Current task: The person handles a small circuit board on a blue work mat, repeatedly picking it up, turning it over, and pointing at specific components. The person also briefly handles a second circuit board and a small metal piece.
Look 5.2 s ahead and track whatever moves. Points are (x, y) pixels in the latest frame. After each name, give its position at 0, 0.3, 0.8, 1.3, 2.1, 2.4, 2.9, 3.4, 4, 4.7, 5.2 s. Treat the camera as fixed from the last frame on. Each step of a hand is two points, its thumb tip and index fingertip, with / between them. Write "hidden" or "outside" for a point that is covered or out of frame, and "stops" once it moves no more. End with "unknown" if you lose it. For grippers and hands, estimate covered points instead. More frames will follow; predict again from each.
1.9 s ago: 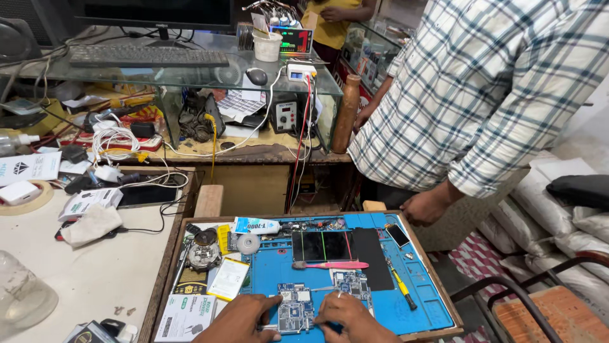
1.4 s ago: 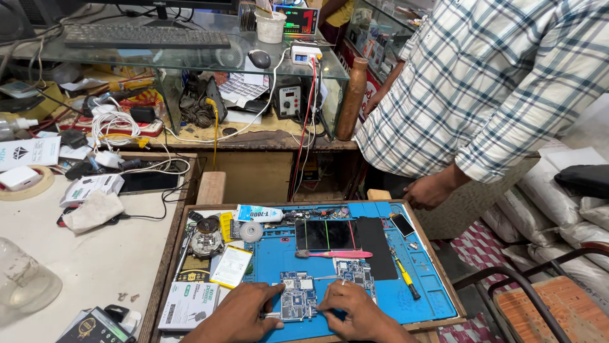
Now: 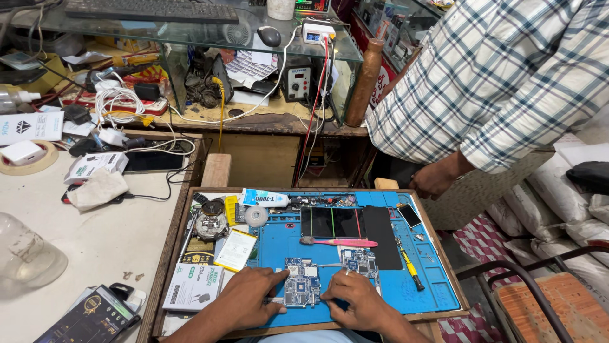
left hand: (283, 313)/(285, 277) (282, 315)/(285, 276) (281, 317)/(283, 276) (279, 318)/(282, 256) (277, 318)/(282, 249) (278, 316)/(285, 248) (279, 315)/(286, 248) (278, 315)/(285, 247) (280, 315)/(284, 247) (278, 318)/(284, 249) (276, 322)/(281, 256)
right hand: (330, 304)/(325, 299) (330, 297)/(326, 291) (330, 299)/(325, 293) (329, 295)/(321, 285) (330, 296)/(321, 281) (330, 295)/(320, 278) (328, 295)/(324, 284) (328, 300)/(323, 294) (327, 300)/(325, 295) (329, 307)/(325, 303) (329, 297)/(326, 289)

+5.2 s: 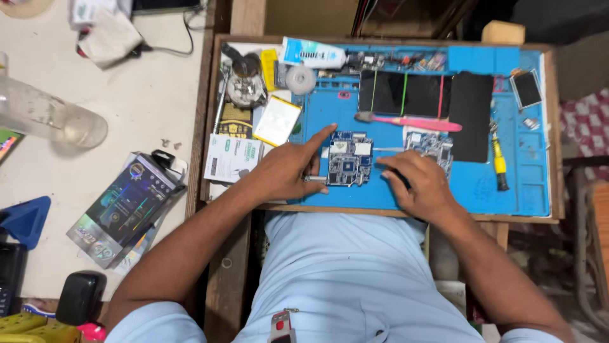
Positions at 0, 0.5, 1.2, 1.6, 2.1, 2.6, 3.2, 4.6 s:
small blue circuit board with silver shields: (349, 159) (352, 159) (351, 161) (352, 161) (353, 163) (353, 164) (353, 171) (353, 172)
left hand: (321, 195)/(330, 126) (326, 194)/(336, 124) (325, 195)/(335, 126) (326, 195)/(336, 127) (324, 195)/(337, 128) (324, 196)/(338, 130) (320, 200)/(343, 137) (323, 199)/(343, 138)

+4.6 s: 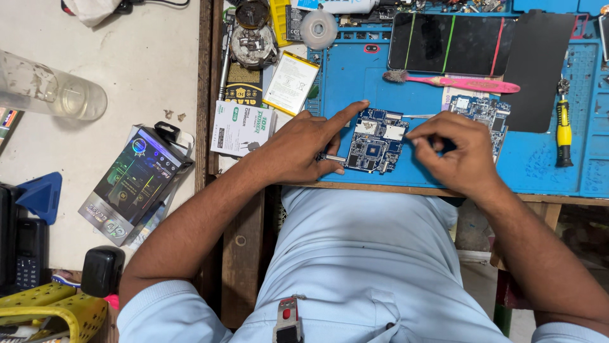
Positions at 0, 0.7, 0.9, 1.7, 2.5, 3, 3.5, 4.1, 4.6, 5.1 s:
small blue circuit board with silver shields: (377, 142) (375, 142) (376, 143) (375, 142) (375, 140) (374, 138) (368, 136) (366, 128) stops
left hand: (342, 174)/(366, 100) (339, 174)/(363, 102) (340, 175)/(364, 101) (339, 174)/(361, 102) (338, 172)/(361, 100) (337, 169)/(359, 96) (332, 166)/(354, 88) (330, 162)/(354, 79) (330, 160)/(351, 78) (328, 160)/(349, 74)
right hand: (418, 140)/(413, 133) (416, 141)/(412, 134) (420, 137)/(416, 130) (414, 141)/(410, 135) (410, 151)/(407, 146) (411, 144)/(407, 138) (407, 134)/(405, 128) (405, 124)/(402, 113) (443, 112)/(432, 111) (451, 130)/(462, 123)

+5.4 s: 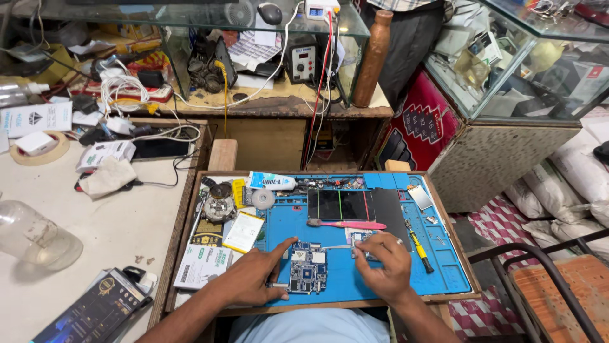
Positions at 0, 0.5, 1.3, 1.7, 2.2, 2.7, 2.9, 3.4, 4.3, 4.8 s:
right hand: (360, 255)/(362, 249) (357, 259)/(360, 254) (342, 270)/(339, 265) (342, 270)/(340, 266) (338, 266)/(337, 254) (338, 266)/(336, 259) (339, 267)/(337, 261) (336, 270)/(334, 263) stops

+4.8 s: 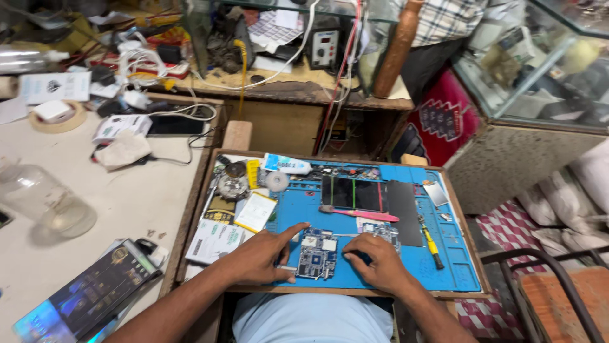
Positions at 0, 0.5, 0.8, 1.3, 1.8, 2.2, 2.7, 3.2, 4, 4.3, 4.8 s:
left hand: (289, 282)/(306, 222) (292, 284)/(305, 222) (292, 280)/(303, 222) (298, 280)/(318, 221) (293, 281)/(310, 222) (295, 279)/(310, 220) (297, 282)/(312, 223) (293, 284)/(309, 227) stops
right hand: (347, 257)/(345, 251) (348, 256)/(344, 244) (349, 254)/(344, 238) (357, 252)/(352, 237) (355, 248)/(351, 238) (360, 245)/(353, 239) (354, 246)/(349, 238) (351, 253)/(350, 247) (350, 247)/(346, 241) (347, 247)/(343, 241) (346, 254)/(340, 249)

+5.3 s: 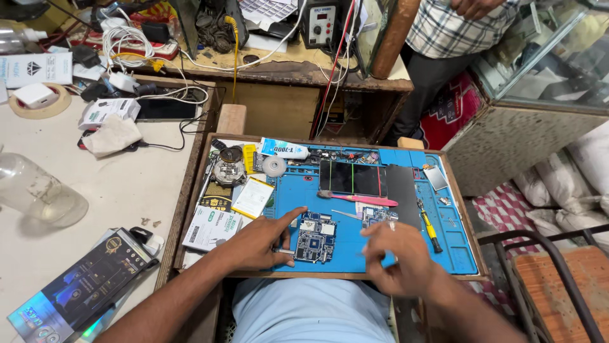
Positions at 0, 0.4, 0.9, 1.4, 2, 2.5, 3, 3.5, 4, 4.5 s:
left hand: (290, 265)/(304, 206) (293, 261)/(304, 202) (293, 261)/(307, 203) (290, 264)/(306, 207) (292, 262)/(304, 202) (292, 274)/(301, 206) (290, 277)/(302, 209) (288, 278)/(301, 212) (288, 274)/(300, 210) (285, 270)/(297, 210)
right hand: (369, 254)/(371, 256) (401, 321)/(382, 318) (384, 307)/(377, 296) (374, 218)/(363, 197) (351, 233)/(346, 229) (347, 236)/(347, 232) (348, 238)/(346, 232) (347, 245)/(340, 238) stops

